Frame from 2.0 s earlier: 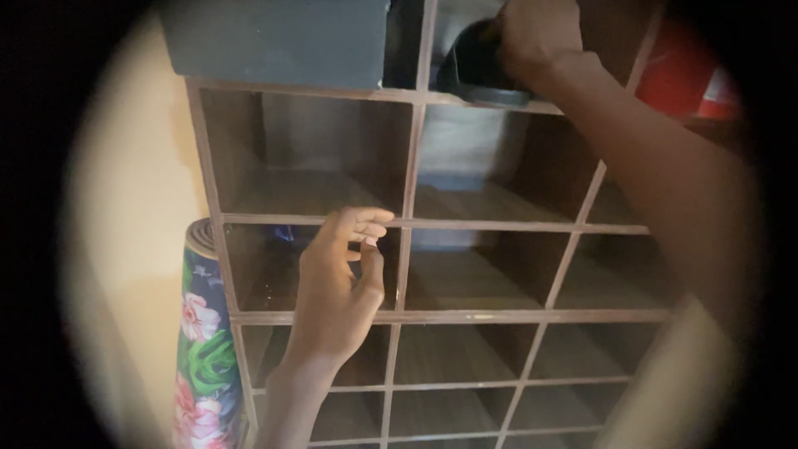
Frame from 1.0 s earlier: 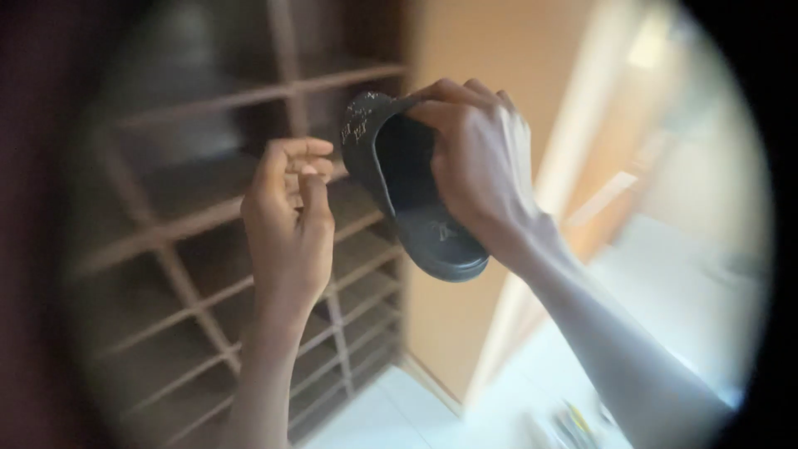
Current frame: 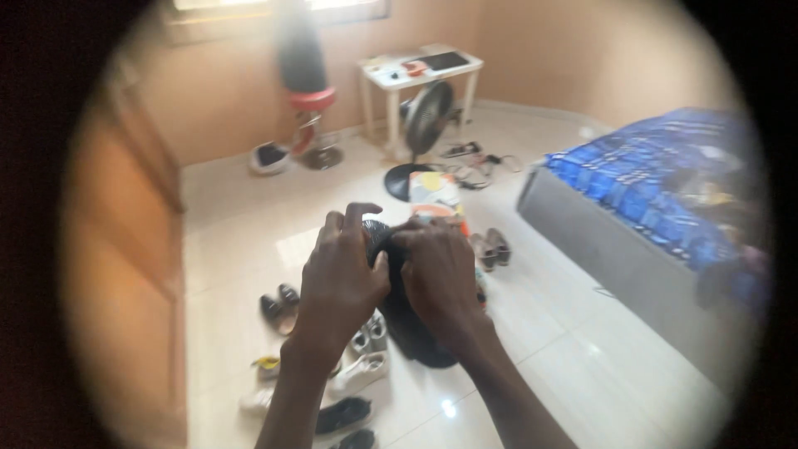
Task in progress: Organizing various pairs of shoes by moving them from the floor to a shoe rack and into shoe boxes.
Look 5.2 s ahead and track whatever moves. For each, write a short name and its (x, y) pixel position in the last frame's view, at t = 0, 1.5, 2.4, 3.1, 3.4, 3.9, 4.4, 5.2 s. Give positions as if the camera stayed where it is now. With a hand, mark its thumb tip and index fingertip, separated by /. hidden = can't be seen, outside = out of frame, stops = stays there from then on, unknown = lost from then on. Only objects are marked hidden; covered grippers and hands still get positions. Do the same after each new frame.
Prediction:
black sparkly mule slipper: (405, 299) (659, 249) (569, 239) (543, 256) (540, 255) (529, 234) hidden hidden
left hand: (386, 255)/(376, 208) (590, 184)/(588, 171) (548, 200)/(545, 191) (533, 237)/(526, 222) (533, 242)/(521, 227) (531, 237)/(519, 223) (513, 273)/(484, 261) outside
right hand: (414, 258)/(391, 248) (687, 231)/(677, 225) (583, 242)/(574, 237) (551, 269)/(548, 261) (556, 271)/(548, 263) (534, 251)/(526, 250) (517, 251)/(501, 246) outside

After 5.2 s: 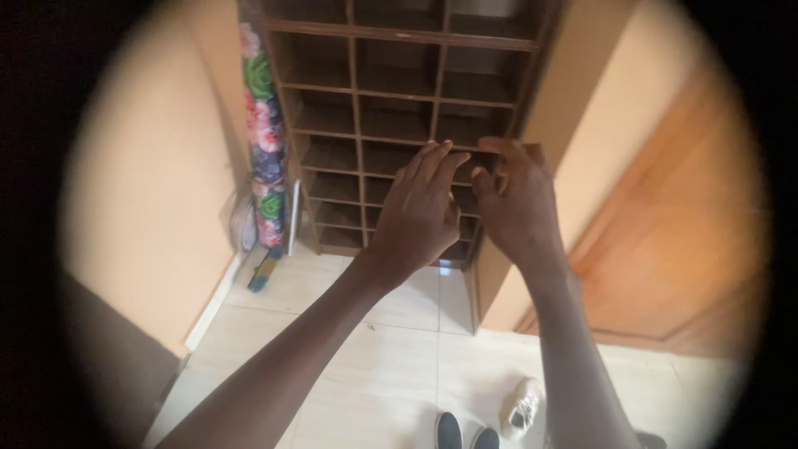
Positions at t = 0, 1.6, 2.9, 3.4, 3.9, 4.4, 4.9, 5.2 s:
black sparkly mule slipper: hidden outside outside outside outside (460, 131) (536, 345) outside
left hand: (450, 198)/(460, 151) outside outside outside outside (431, 69)/(451, 42) (524, 220)/(569, 203) (556, 343)/(619, 341)
right hand: (482, 173)/(489, 142) outside outside outside outside (496, 131)/(501, 105) (560, 411)/(612, 374) outside

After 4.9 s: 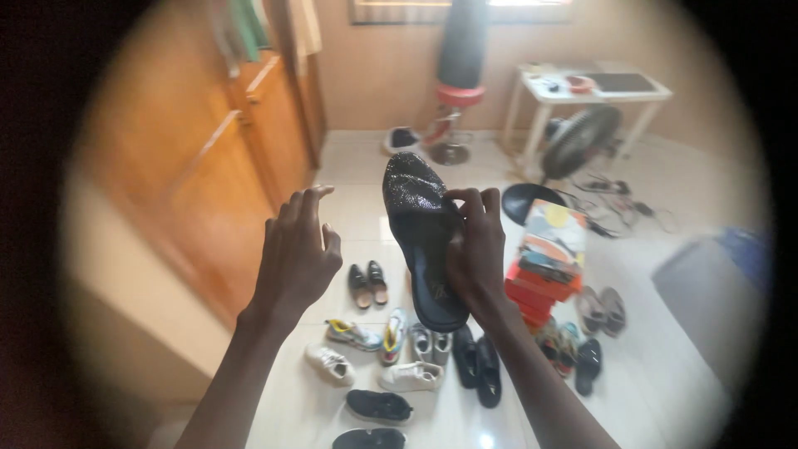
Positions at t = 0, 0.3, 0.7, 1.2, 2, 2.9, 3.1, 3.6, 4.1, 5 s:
black sparkly mule slipper: (424, 239) (551, 257) (678, 322) (780, 393) outside (740, 348) (708, 338) (674, 353) (667, 351) (717, 332)
left hand: (325, 227)/(325, 189) (421, 228)/(425, 192) (520, 254)/(531, 227) (625, 278)/(635, 253) (740, 309)/(736, 294) (702, 269)/(690, 265) (681, 279)/(671, 274) (665, 290)/(660, 286) (670, 292)/(664, 286) (707, 298)/(683, 273)
right hand: (464, 232)/(450, 196) (587, 251)/(586, 224) (733, 336)/(733, 311) outside outside (776, 344)/(772, 335) (737, 337)/(733, 328) (695, 350)/(694, 345) (695, 363)/(693, 354) (696, 284)/(682, 281)

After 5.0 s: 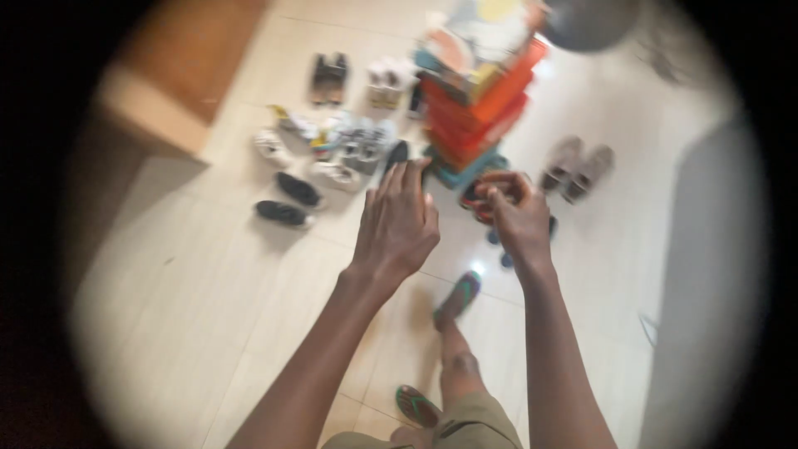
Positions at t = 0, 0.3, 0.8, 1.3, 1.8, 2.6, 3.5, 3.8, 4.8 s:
left hand: (427, 202)/(420, 164) (208, 240)/(184, 204) (45, 211)/(1, 188) outside outside outside outside outside outside
right hand: (492, 192)/(484, 185) (290, 228)/(284, 217) (96, 165)/(89, 154) outside outside outside outside outside outside

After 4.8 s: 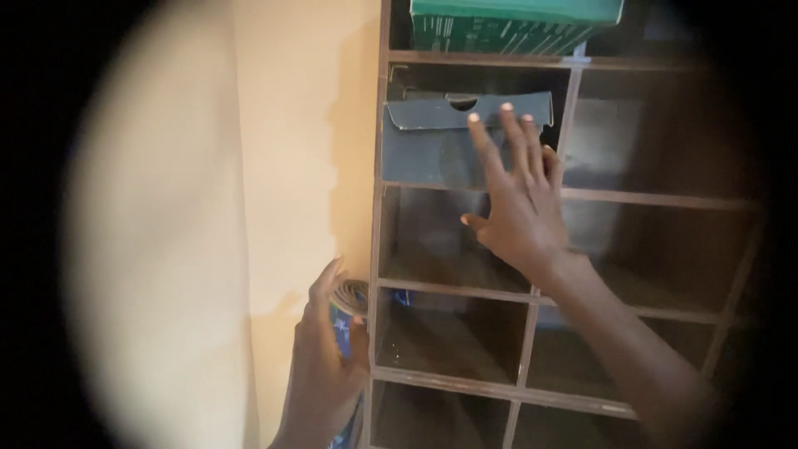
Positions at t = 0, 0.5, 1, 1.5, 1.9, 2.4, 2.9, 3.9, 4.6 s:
dark gray shoe box: (461, 141) (461, 150) (452, 137) (397, 146) (368, 285) outside hidden hidden hidden
left hand: (355, 311)/(335, 259) (347, 334)/(337, 285) (350, 343)/(333, 293) (374, 374)/(351, 324) (449, 406)/(443, 371) (650, 391)/(774, 404) outside unknown
right hand: (469, 223)/(476, 120) (477, 197)/(455, 100) (475, 184)/(446, 90) (455, 205)/(393, 95) (462, 418)/(412, 250) outside unknown

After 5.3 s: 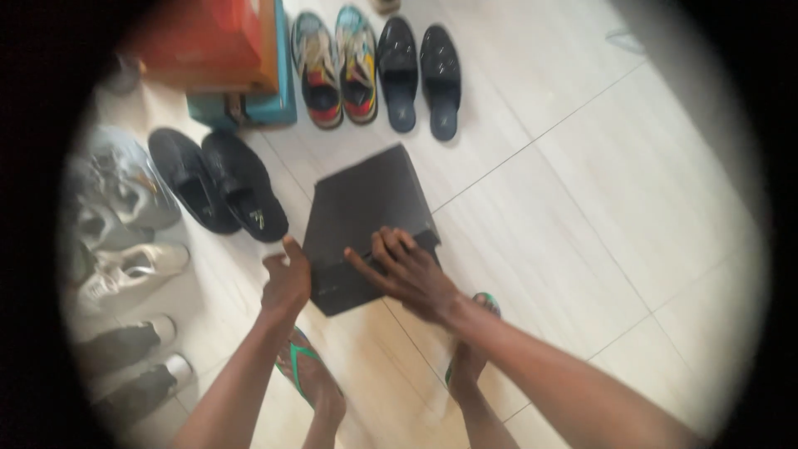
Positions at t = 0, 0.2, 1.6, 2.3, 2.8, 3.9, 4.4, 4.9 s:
dark gray shoe box: (370, 227) (380, 176) (367, 146) (321, 79) (301, 89) (263, 106) (263, 106) (263, 155)
black leather shoe: hidden hidden hidden hidden (340, 115) (371, 162) (362, 130) (277, 126)
left hand: (291, 236)/(277, 255) (310, 213)/(291, 216) (381, 230)/(368, 231) (302, 194)/(299, 194) (293, 191)/(284, 185) (301, 183)/(291, 171) (287, 155)/(275, 142) (320, 207)/(302, 215)
right hand: (391, 274)/(350, 245) (412, 248)/(371, 228) (450, 203)/(468, 162) (376, 204)/(400, 175) (313, 243)/(321, 222) (409, 149)/(417, 170) (398, 108)/(405, 132) (282, 97)/(298, 109)

